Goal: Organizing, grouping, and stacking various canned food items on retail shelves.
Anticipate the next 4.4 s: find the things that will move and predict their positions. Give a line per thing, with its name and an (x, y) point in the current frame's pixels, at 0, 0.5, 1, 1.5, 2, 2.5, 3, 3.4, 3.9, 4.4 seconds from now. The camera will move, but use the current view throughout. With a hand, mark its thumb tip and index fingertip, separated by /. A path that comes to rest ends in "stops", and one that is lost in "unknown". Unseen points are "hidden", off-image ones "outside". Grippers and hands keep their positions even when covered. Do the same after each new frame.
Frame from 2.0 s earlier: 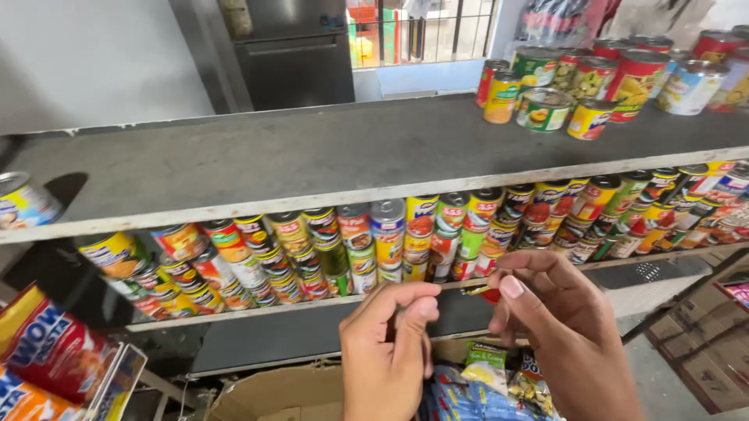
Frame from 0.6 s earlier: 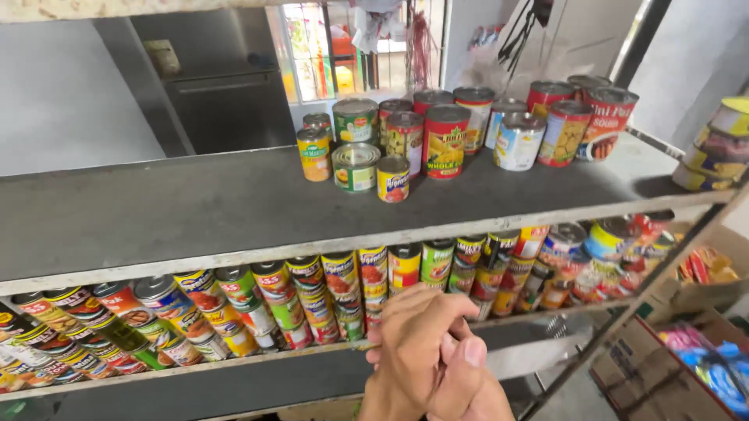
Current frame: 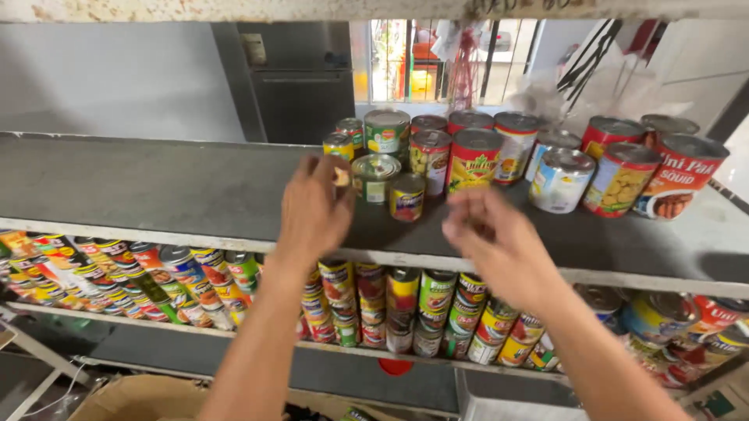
yellow San Marino chili corned tuna can: (338, 154) (327, 149) (326, 152) (329, 158) (317, 159) (315, 157) (313, 154) (260, 170) (57, 369) outside
red San Marino corned tuna can: (350, 132) (350, 132) (350, 132) (346, 119) (321, 116) (293, 112) (263, 109) (166, 205) outside hidden
left hand: (349, 186)/(346, 168) (326, 163)/(311, 136) (325, 170)/(320, 144) (346, 130)/(353, 101) (318, 112)/(338, 112) (327, 139)/(330, 124) (263, 103)/(239, 95) (124, 203)/(115, 160) outside unknown
right hand: (450, 230)/(452, 206) (377, 184)/(405, 156) (371, 201)/(404, 159) (372, 172)/(383, 156) (266, 112)/(280, 85) (283, 153)/(287, 123) (268, 176)/(278, 127) (186, 174)/(221, 134) outside unknown

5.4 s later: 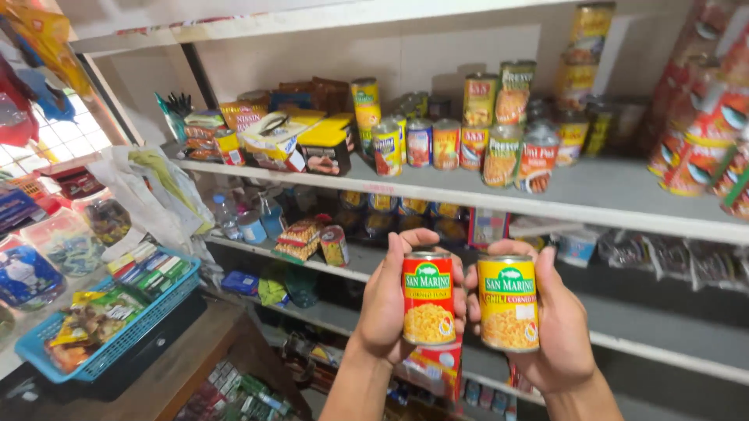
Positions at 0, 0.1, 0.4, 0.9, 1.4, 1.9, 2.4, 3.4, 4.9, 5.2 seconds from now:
yellow San Marino chili corned tuna can: (509, 303) (507, 281) (513, 234) (487, 213) (457, 174) (433, 151) (432, 154) (422, 149) (390, 68) (397, 68)
red San Marino corned tuna can: (428, 297) (430, 272) (418, 222) (400, 183) (352, 151) (322, 138) (313, 123) (326, 64) (352, 58) (353, 56)
left hand: (390, 237)/(433, 239) (392, 218)/(433, 220) (396, 184)/(417, 182) (409, 173)/(403, 151) (344, 147)/(353, 131) (310, 135)/(321, 113) (317, 109)/(313, 103) (323, 61)/(307, 34) (352, 55)/(349, 28) (360, 83)/(348, 35)
right hand: (551, 250)/(493, 251) (541, 225)/(485, 229) (536, 180)/(482, 190) (491, 165)/(459, 169) (430, 141)/(431, 134) (407, 120)/(407, 115) (406, 124)/(402, 121) (391, 131)/(399, 119) (373, 45)/(375, 41) (384, 46)/(385, 43)

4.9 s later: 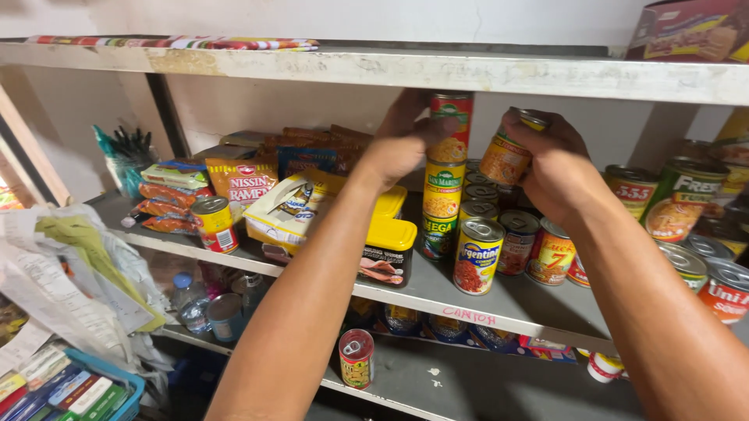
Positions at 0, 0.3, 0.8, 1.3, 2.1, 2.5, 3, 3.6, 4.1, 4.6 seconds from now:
yellow San Marino chili corned tuna can: (513, 147) (515, 145) (519, 147) (499, 154) (502, 132) (491, 147) hidden hidden hidden hidden
red San Marino corned tuna can: (449, 127) (454, 125) (435, 120) (433, 117) (463, 121) (461, 123) stops
left hand: (456, 125)/(445, 80) (468, 170)/(439, 90) (459, 163)/(443, 113) (457, 162)/(443, 105) (471, 186)/(455, 140) (466, 188)/(457, 141) (426, 108)/(428, 147) (431, 113)/(439, 146) (430, 115)/(446, 153) (431, 120)/(446, 150)
right hand: (511, 117)/(505, 109) (520, 118)/(512, 111) (517, 120)/(516, 109) (493, 140)/(500, 125) (501, 108)/(509, 102) (486, 129)/(474, 128) (461, 142)/(454, 142) (444, 167)/(453, 163) (447, 187)/(446, 174) (466, 201)/(454, 187)

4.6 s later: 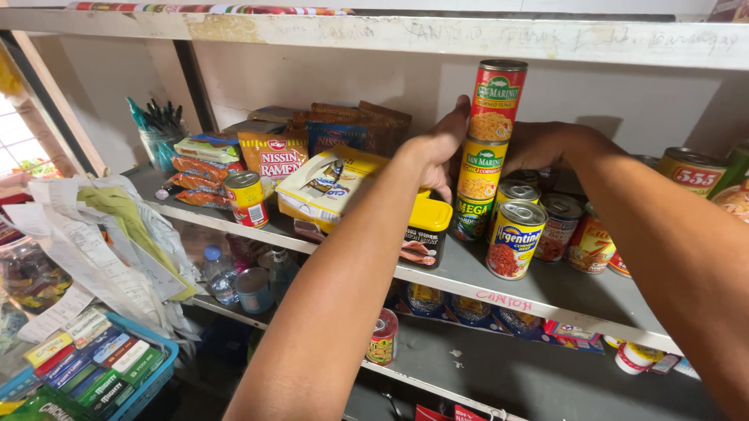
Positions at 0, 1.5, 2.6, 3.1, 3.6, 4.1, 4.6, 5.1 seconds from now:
left hand: (461, 95)/(474, 127) (451, 92)/(479, 147) (434, 63)/(339, 62) (642, 416)/(628, 415) outside unknown
right hand: (492, 183)/(479, 167) (506, 163)/(501, 170) (545, 157)/(554, 166) (660, 382)/(646, 376) outside unknown

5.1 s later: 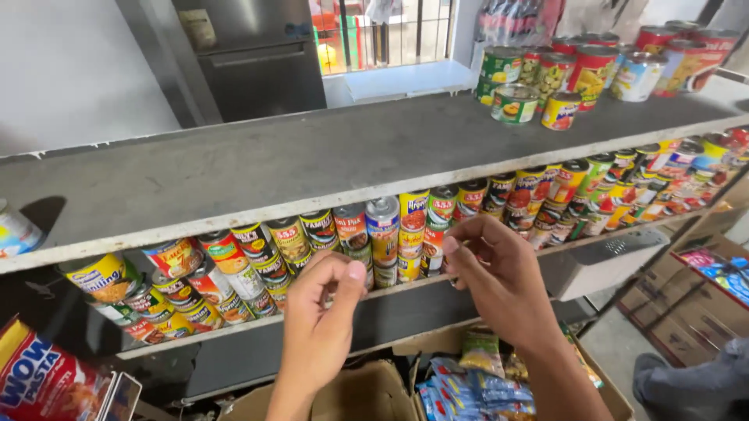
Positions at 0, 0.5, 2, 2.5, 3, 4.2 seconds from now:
short green Del Monte can: (514, 104) (514, 104) (514, 104) (514, 104) (510, 108) (505, 127)
left hand: (357, 267)/(355, 292) (472, 156)/(460, 162) (526, 118)/(480, 114) (539, 126)/(496, 108) (524, 118)/(488, 90) (525, 142)/(509, 99)
right hand: (449, 244)/(447, 245) (530, 147)/(526, 145) (603, 43)/(607, 30) (557, 123)/(565, 88) (560, 121)/(560, 86) (565, 124)/(558, 88)

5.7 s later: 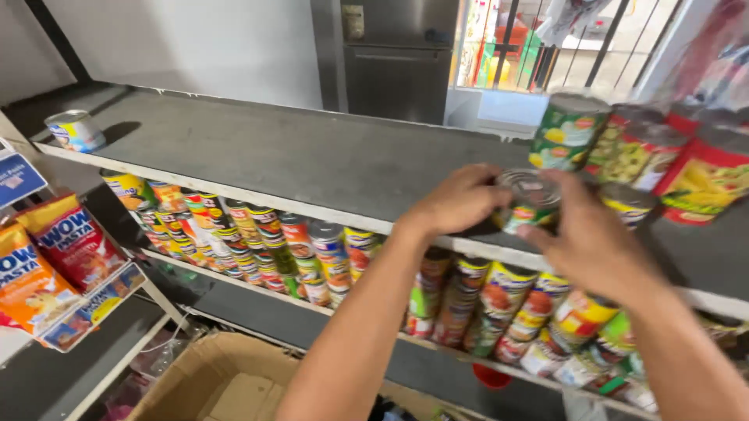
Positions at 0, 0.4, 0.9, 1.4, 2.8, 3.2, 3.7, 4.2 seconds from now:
short green Del Monte can: (528, 202) (360, 176) (145, 149) (98, 139) (107, 138) (98, 136) (97, 136) (82, 133)
small blue and white Cow Bell can: (76, 131) (76, 131) (76, 131) (76, 131) (72, 127) (84, 132) (93, 135) (52, 128)
left hand: (506, 194)/(506, 176) (359, 185)/(366, 160) (140, 161)/(153, 135) (89, 153)/(86, 133) (66, 131)/(37, 97) (90, 149)/(82, 123) (91, 154)/(96, 130) (60, 119)/(38, 86)
right hand: (516, 214)/(548, 148) (366, 204)/(405, 155) (171, 176)/(194, 139) (126, 163)/(148, 128) (131, 156)/(155, 129) (109, 160)/(151, 122) (105, 161)/(149, 126) (153, 155)/(162, 120)

